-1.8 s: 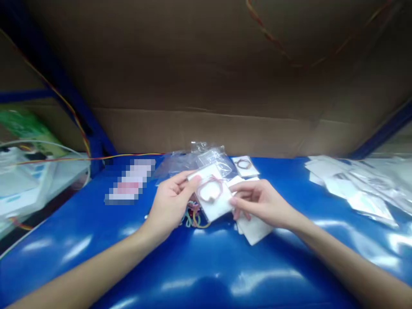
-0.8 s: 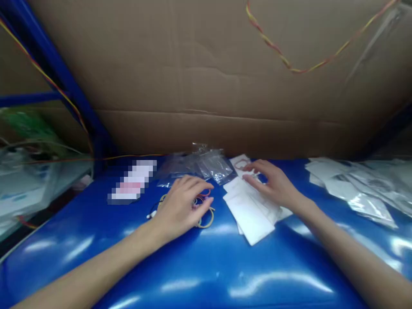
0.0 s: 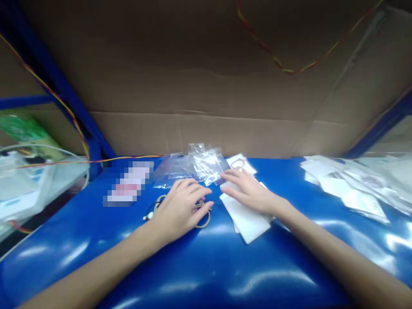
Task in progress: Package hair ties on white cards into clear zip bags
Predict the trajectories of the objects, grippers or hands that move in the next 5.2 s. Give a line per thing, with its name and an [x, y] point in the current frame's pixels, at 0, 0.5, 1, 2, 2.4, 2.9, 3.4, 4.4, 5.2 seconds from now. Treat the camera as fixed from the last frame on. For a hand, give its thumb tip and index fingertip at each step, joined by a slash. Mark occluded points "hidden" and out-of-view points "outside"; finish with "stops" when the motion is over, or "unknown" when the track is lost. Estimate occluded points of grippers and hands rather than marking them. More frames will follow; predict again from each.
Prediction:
clear zip bag: [210, 166] [207, 164] [203, 190] [223, 241] [223, 241] [223, 241] [223, 241] [230, 216] [222, 219]
left hand: [212, 204]/[213, 195] [205, 184]/[202, 183] [200, 180]/[210, 173] [192, 172]/[195, 183] [193, 172]/[206, 186] [215, 254]/[214, 217] [198, 237]/[213, 228] [196, 190]/[197, 180] [213, 196]/[214, 183]
right hand: [222, 190]/[217, 178] [235, 173]/[226, 170] [223, 194]/[223, 190] [231, 198]/[230, 201] [226, 191]/[218, 175] [214, 169]/[210, 163] [224, 212]/[222, 212] [226, 184]/[228, 191] [232, 180]/[227, 197]

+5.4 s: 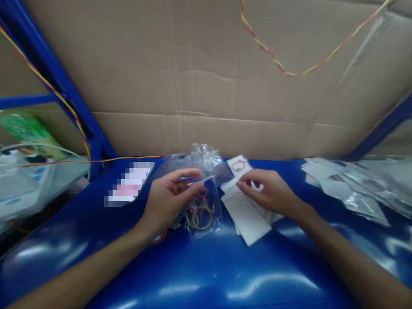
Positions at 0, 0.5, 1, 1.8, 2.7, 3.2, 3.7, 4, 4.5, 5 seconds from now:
clear zip bag: [203, 207] [198, 215] [202, 218] [205, 228] [208, 244] [208, 249] [211, 230] [213, 232] [217, 229] [218, 226]
white display card: [247, 216] [246, 217] [245, 195] [228, 176] [225, 191] [222, 202] [212, 228] [214, 231] [218, 227] [220, 225]
left hand: [208, 184]/[202, 175] [208, 189]/[204, 178] [213, 193]/[208, 183] [216, 204]/[214, 191] [221, 216]/[223, 201] [226, 217]/[229, 205] [222, 203]/[222, 189] [224, 207]/[222, 185] [222, 204]/[222, 176] [222, 212]/[220, 168]
right hand: [238, 186]/[241, 191] [242, 219]/[240, 195] [242, 180]/[244, 177] [238, 184]/[244, 173] [239, 184]/[237, 167] [232, 194]/[226, 172] [223, 213]/[216, 200] [223, 217]/[216, 202] [226, 205]/[221, 198] [223, 208]/[220, 201]

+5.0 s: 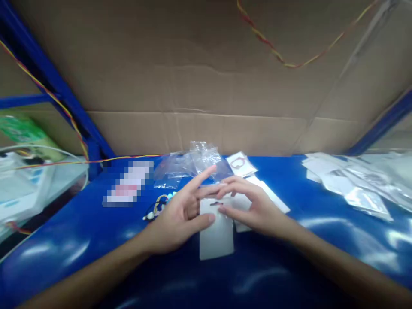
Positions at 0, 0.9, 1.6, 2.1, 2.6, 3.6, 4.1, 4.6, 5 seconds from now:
clear zip bag: [216, 227] [218, 241] [201, 210] [191, 190] [199, 195] [209, 222] [212, 230] stops
white display card: [216, 228] [218, 243] [201, 211] [191, 192] [199, 197] [209, 223] [212, 232] stops
yellow hair tie: hidden hidden hidden [199, 226] [208, 210] [228, 177] [225, 184] [226, 186] [224, 189]
left hand: [219, 214]/[217, 167] [219, 214]/[225, 201] [200, 184]/[190, 181] [187, 171]/[182, 167] [194, 174]/[188, 171] [213, 195]/[209, 193] [218, 207]/[213, 202] [219, 208]/[215, 203] [220, 209]/[209, 198]
right hand: [221, 209]/[218, 201] [227, 216]/[233, 214] [220, 209]/[214, 207] [210, 233]/[202, 227] unknown

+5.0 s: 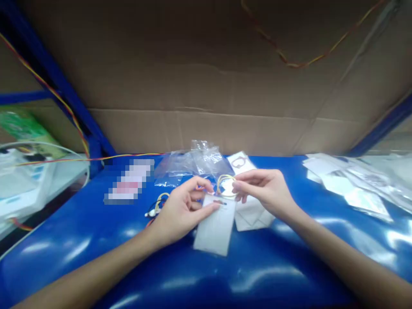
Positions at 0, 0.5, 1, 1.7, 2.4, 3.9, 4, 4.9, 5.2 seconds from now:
clear zip bag: [215, 223] [216, 226] [214, 227] [220, 236] [224, 239] [206, 236] [204, 236] [205, 224] [210, 214]
white display card: [215, 225] [216, 228] [214, 229] [220, 238] [224, 241] [206, 238] [204, 238] [205, 228] [210, 217]
yellow hair tie: [227, 185] [222, 189] [223, 189] [224, 201] [224, 204] [209, 221] [208, 222] [203, 232] [208, 221]
left hand: [222, 206]/[211, 195] [224, 207]/[220, 191] [222, 203]/[217, 199] [225, 212]/[224, 208] [221, 199]/[213, 200] [209, 187]/[205, 192] [210, 187]/[205, 193] [205, 184]/[200, 189] [207, 183]/[198, 180]
right hand: [232, 186]/[233, 183] [230, 194]/[227, 190] [232, 195]/[230, 182] [225, 202]/[225, 199] [227, 203]/[222, 205] [227, 228]/[212, 207] [226, 230]/[213, 208] [219, 212]/[214, 189] [224, 197]/[226, 168]

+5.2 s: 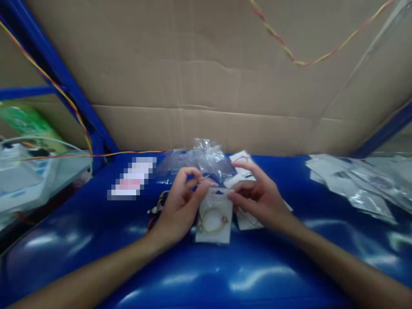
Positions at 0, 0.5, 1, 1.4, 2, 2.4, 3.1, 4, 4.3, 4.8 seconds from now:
clear zip bag: [214, 213] [221, 204] [219, 206] [219, 206] [220, 208] [219, 207] [215, 196] [247, 158] [242, 161] [241, 160]
white display card: [214, 215] [221, 208] [219, 208] [219, 208] [220, 210] [219, 209] [215, 197] [247, 158] [242, 161] [241, 160]
yellow hair tie: [212, 220] [220, 213] [217, 212] [218, 211] [219, 214] [217, 212] [213, 201] [247, 159] [241, 161] [240, 161]
left hand: [212, 182]/[203, 179] [217, 188]/[214, 180] [217, 189]/[214, 183] [217, 187]/[214, 183] [217, 189]/[215, 187] [222, 191]/[220, 185] [214, 179]/[212, 174] [220, 211]/[219, 207] [213, 208]/[214, 212] [211, 206]/[210, 210]
right hand: [229, 196]/[230, 167] [232, 190]/[227, 178] [230, 193]/[224, 183] [228, 193]/[225, 188] [229, 193]/[231, 193] [228, 193]/[231, 192] [223, 205]/[224, 209] [256, 159]/[252, 158] [253, 164]/[249, 161] [241, 207]/[237, 188]

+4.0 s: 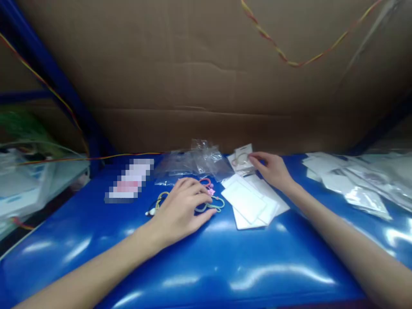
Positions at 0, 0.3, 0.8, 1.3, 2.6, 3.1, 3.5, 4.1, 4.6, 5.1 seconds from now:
white display card: [245, 199] [245, 199] [241, 193] [237, 174] [193, 164] [200, 169] [202, 173] [231, 173] [241, 157] [234, 166]
clear zip bag: hidden hidden hidden hidden [217, 162] [215, 176] [217, 184] [205, 194] [211, 196] [210, 212]
left hand: [216, 211]/[215, 207] [209, 207]/[210, 211] [207, 206]/[207, 210] [212, 198]/[211, 181] [194, 169]/[197, 163] [201, 170]/[206, 171] [203, 176]/[209, 182] [208, 179]/[207, 180] [217, 197]/[216, 183] [218, 190]/[219, 185]
right hand: [252, 159]/[248, 158] [248, 164]/[245, 161] [237, 206]/[233, 188] [249, 178]/[243, 180] [225, 198]/[219, 178] [218, 230]/[207, 198] [230, 195]/[223, 179] [241, 172]/[247, 151] [249, 163]/[254, 158] [242, 171]/[251, 164]

